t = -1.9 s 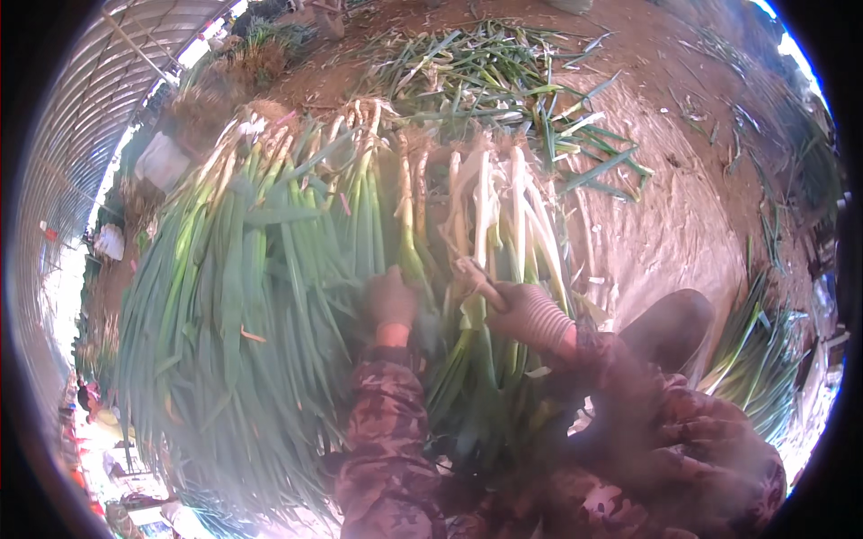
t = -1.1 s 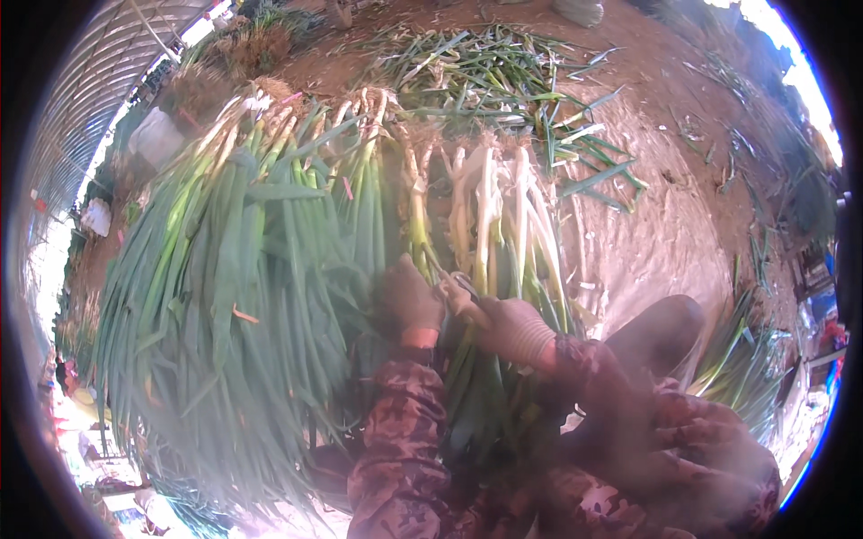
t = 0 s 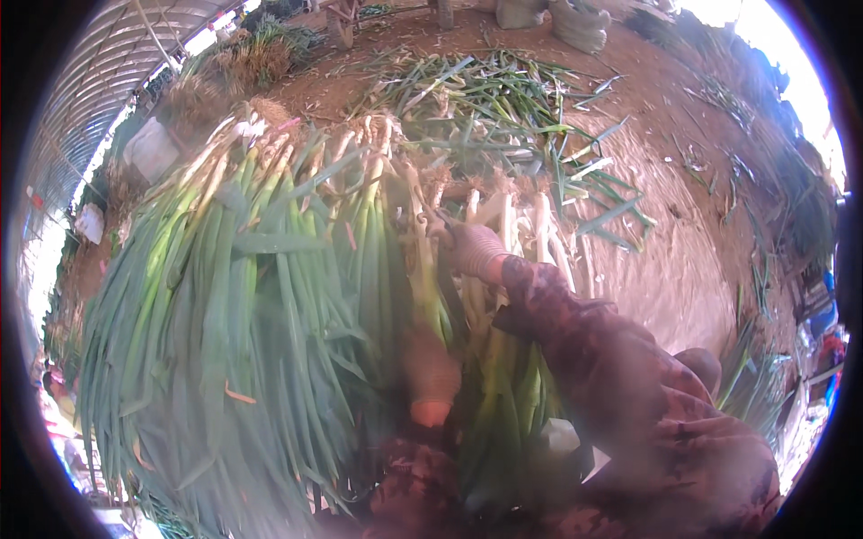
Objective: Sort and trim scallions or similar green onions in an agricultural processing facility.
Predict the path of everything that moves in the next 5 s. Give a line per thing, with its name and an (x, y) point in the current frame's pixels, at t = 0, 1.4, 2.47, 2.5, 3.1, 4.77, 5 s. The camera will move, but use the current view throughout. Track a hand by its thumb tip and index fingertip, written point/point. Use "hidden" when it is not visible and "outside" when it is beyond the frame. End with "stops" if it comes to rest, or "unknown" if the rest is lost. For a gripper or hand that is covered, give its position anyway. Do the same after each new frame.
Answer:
wooden-handled knife: (440, 222) (497, 335) (460, 351) (461, 351) (461, 333) (486, 363) (497, 388)
scallion: (427, 290) (490, 349) hidden hidden hidden hidden hidden
left hand: (454, 344)/(421, 318) (511, 403)/(492, 375) (457, 387)/(445, 371) (459, 393)/(448, 376) (439, 407)/(430, 387) (442, 333)/(419, 330) (447, 337)/(425, 332)
right hand: (444, 246)/(441, 227) (523, 386)/(527, 364) (489, 397)/(496, 381) (490, 395)/(496, 379) (486, 374)/(494, 357) (507, 398)/(514, 382) (525, 432)/(529, 412)

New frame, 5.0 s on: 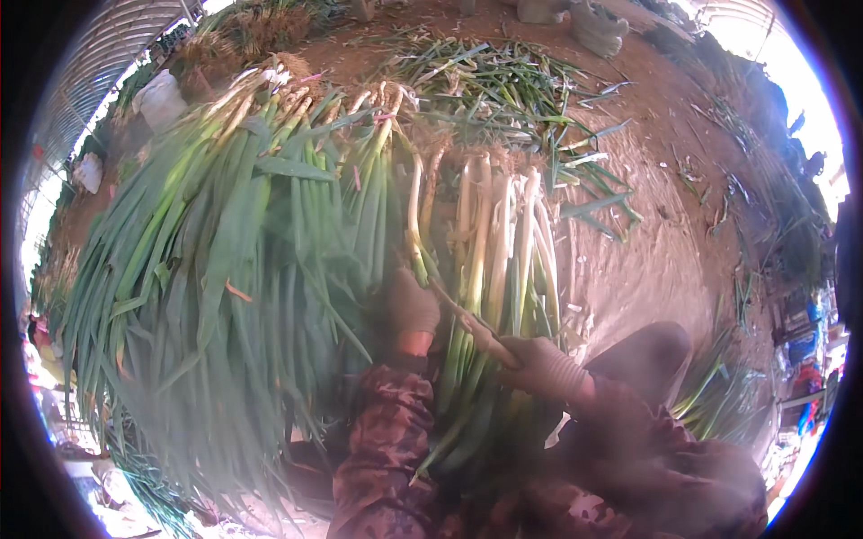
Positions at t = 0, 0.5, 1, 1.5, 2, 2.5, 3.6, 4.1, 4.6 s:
wooden-handled knife: (475, 327) (469, 314) (466, 311) (453, 255) (439, 203) (474, 207) (487, 291) (486, 348) (473, 373)
scallion with curved stalk: (418, 264) (420, 260) (420, 261) (423, 256) (421, 255) (447, 254) (459, 284) stops
scallion: (426, 233) (426, 233) (426, 233) (426, 233) hidden hidden (424, 279) (433, 299) (414, 298)
left hand: (433, 283)/(412, 277) (443, 288)/(415, 278) (446, 289)/(421, 280) (446, 282)/(420, 261) (443, 291)/(414, 271) (460, 299)/(441, 278) (435, 319)/(409, 301) (457, 337)/(435, 322) (450, 333)/(429, 314)
right hand: (498, 373)/(503, 356) (490, 357)/(489, 340) (483, 352)/(488, 334) (465, 292)/(472, 281) (441, 228)/(450, 222) (483, 250)/(489, 236) (501, 342)/(505, 321) (509, 403)/(515, 376) (490, 427)/(496, 398)

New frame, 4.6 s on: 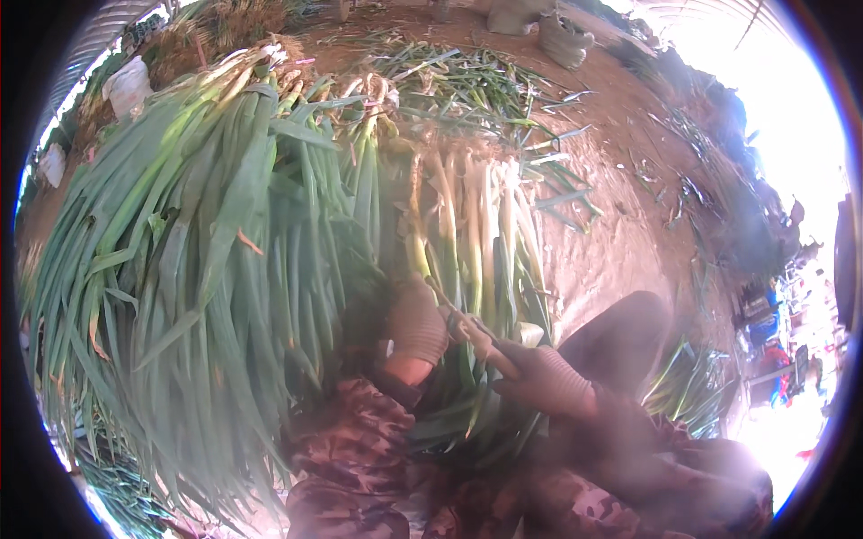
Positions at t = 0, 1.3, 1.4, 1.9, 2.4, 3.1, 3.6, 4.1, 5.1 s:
wooden-handled knife: (475, 334) (444, 223) (443, 216) (442, 193) (453, 186) (471, 245) (498, 262) (441, 271) (468, 311)
scallion: (418, 261) (424, 258) (425, 257) (428, 258) (434, 260) (440, 262) (466, 265) (437, 277) (437, 277)
left hand: (442, 304)/(421, 287) (450, 312)/(431, 293) (453, 312)/(431, 292) (456, 311)/(433, 288) (454, 300)/(452, 280) (460, 300)/(453, 277) (486, 328)/(474, 305) (412, 291)/(405, 279) (426, 288)/(413, 281)
right hand: (498, 385)/(499, 357) (456, 257)/(457, 244) (453, 250)/(455, 235) (451, 221)/(453, 212) (452, 210)/(459, 201) (493, 285)/(493, 272) (517, 307)/(513, 285) (463, 308)/(463, 286) (498, 350)/(489, 320)

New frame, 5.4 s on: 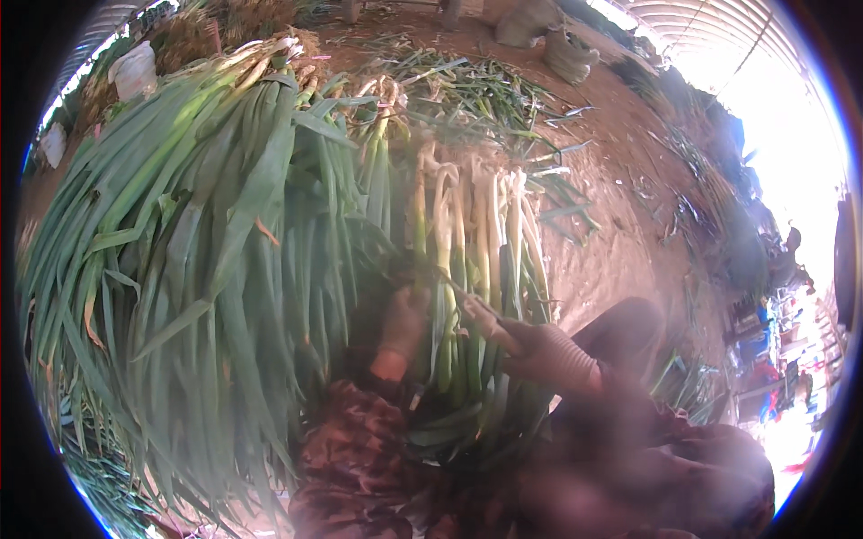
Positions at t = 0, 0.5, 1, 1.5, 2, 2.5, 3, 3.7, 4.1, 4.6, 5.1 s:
wooden-handled knife: (483, 317) (472, 306) (455, 255) (445, 203) (454, 183) (467, 264) (482, 307) (471, 302) (465, 284) (461, 257) (457, 237)
scallion: (419, 256) (419, 251) (420, 247) (420, 251) (427, 239) (420, 248) (431, 245) (425, 246) stops
left hand: (427, 290)/(427, 288) (422, 286)/(427, 291) (419, 287)/(420, 292) (416, 297)/(418, 302) (419, 291)/(423, 295) (434, 288)/(424, 285) (445, 300)/(428, 298) (441, 303)/(428, 299) (439, 300)/(423, 299) (430, 302)/(421, 300) (423, 296)/(416, 291)
right hand: (505, 356)/(501, 326) (489, 347)/(489, 330) (468, 295)/(472, 282) (451, 230)/(453, 220) (447, 201)/(446, 190) (485, 307)/(486, 290) (495, 356)/(499, 332) (492, 348)/(495, 324) (476, 328)/(485, 313) (474, 296)/(479, 282) (468, 277)/(473, 265)

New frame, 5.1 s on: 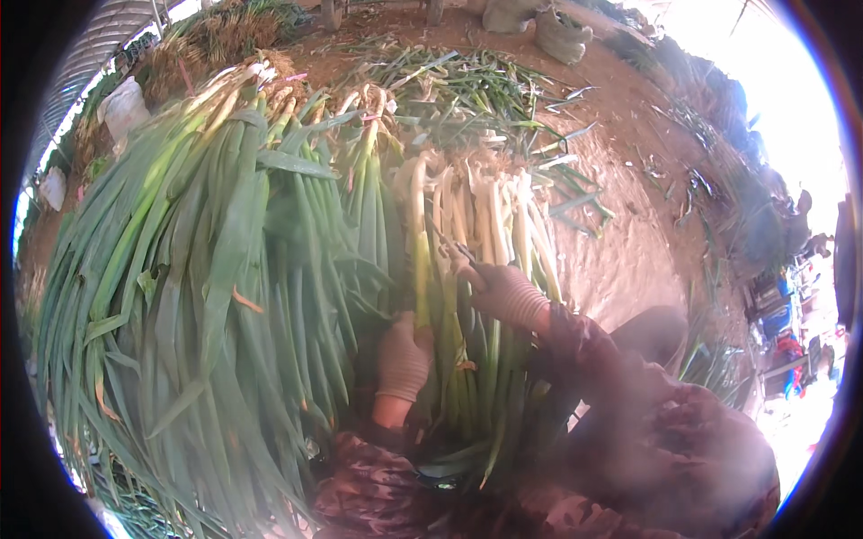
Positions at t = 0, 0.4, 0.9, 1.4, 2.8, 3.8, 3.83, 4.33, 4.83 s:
wooden-handled knife: (458, 259) (464, 322) (443, 214) (480, 217) (540, 285) hidden hidden hidden hidden
scallion: (421, 274) (412, 278) (414, 279) (416, 272) (436, 286) (400, 260) (399, 259) (413, 257) (362, 261)
bunch of peeled scallions: hidden hidden hidden hidden (487, 280) (487, 280) (487, 280) (485, 258) (530, 237)
left hand: (427, 327)/(421, 321) (413, 324)/(409, 318) (420, 329)/(412, 318) (428, 332)/(413, 311) (448, 343)/(424, 317) (389, 292)/(379, 281) (394, 288)/(383, 278) (428, 296)/(396, 273) (380, 285)/(365, 276)
right hand: (474, 301)/(479, 286) (490, 360)/(486, 335) (448, 245)/(454, 235) (489, 250)/(481, 223) (554, 327)/(546, 313) (470, 271)/(468, 267) (458, 265)/(458, 262) (474, 256)/(478, 254) (512, 228)/(509, 223)

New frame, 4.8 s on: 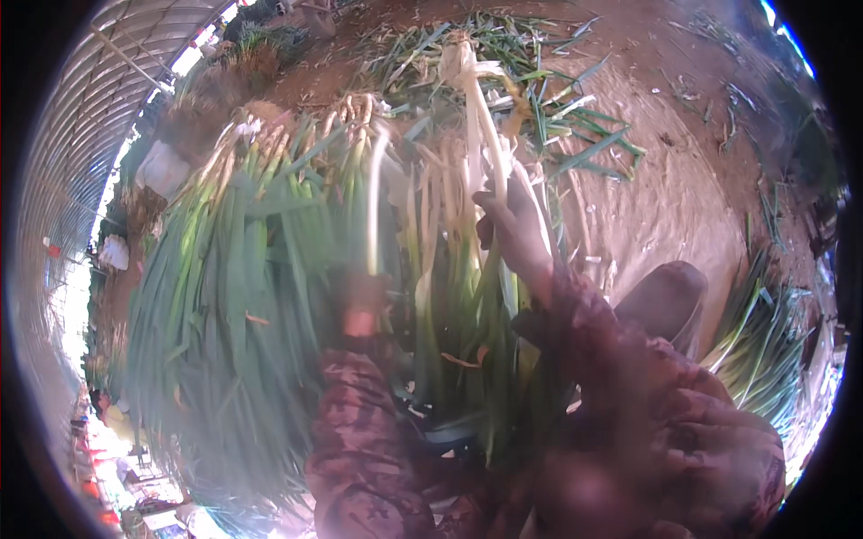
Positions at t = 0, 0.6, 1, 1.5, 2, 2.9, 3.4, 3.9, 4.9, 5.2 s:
scallion: (372, 256) (414, 272) (384, 250) (419, 276) (371, 252) (395, 264) (359, 299) (355, 294) hidden hidden
bunch of peeled scallions: (502, 209) (502, 221) (500, 240) (503, 259) (515, 237) (492, 258) (480, 269) (452, 225) (416, 280) (405, 208)
left hand: (391, 274)/(379, 268) (423, 299)/(408, 287) (403, 277)/(392, 267) (424, 295)/(412, 290) (385, 274)/(376, 266) (434, 295)/(435, 280) (393, 321)/(388, 314) (387, 319)/(390, 307) (450, 321)/(428, 286) (400, 317)/(411, 294)
right hand: (481, 204)/(484, 197) (481, 202)/(479, 189) (481, 217)/(482, 218) (485, 251)/(488, 252) (514, 194)/(512, 196) (424, 261)/(422, 263) (485, 274)/(492, 267) (442, 210)/(451, 204) (389, 288)/(414, 239) (381, 181)/(396, 156)

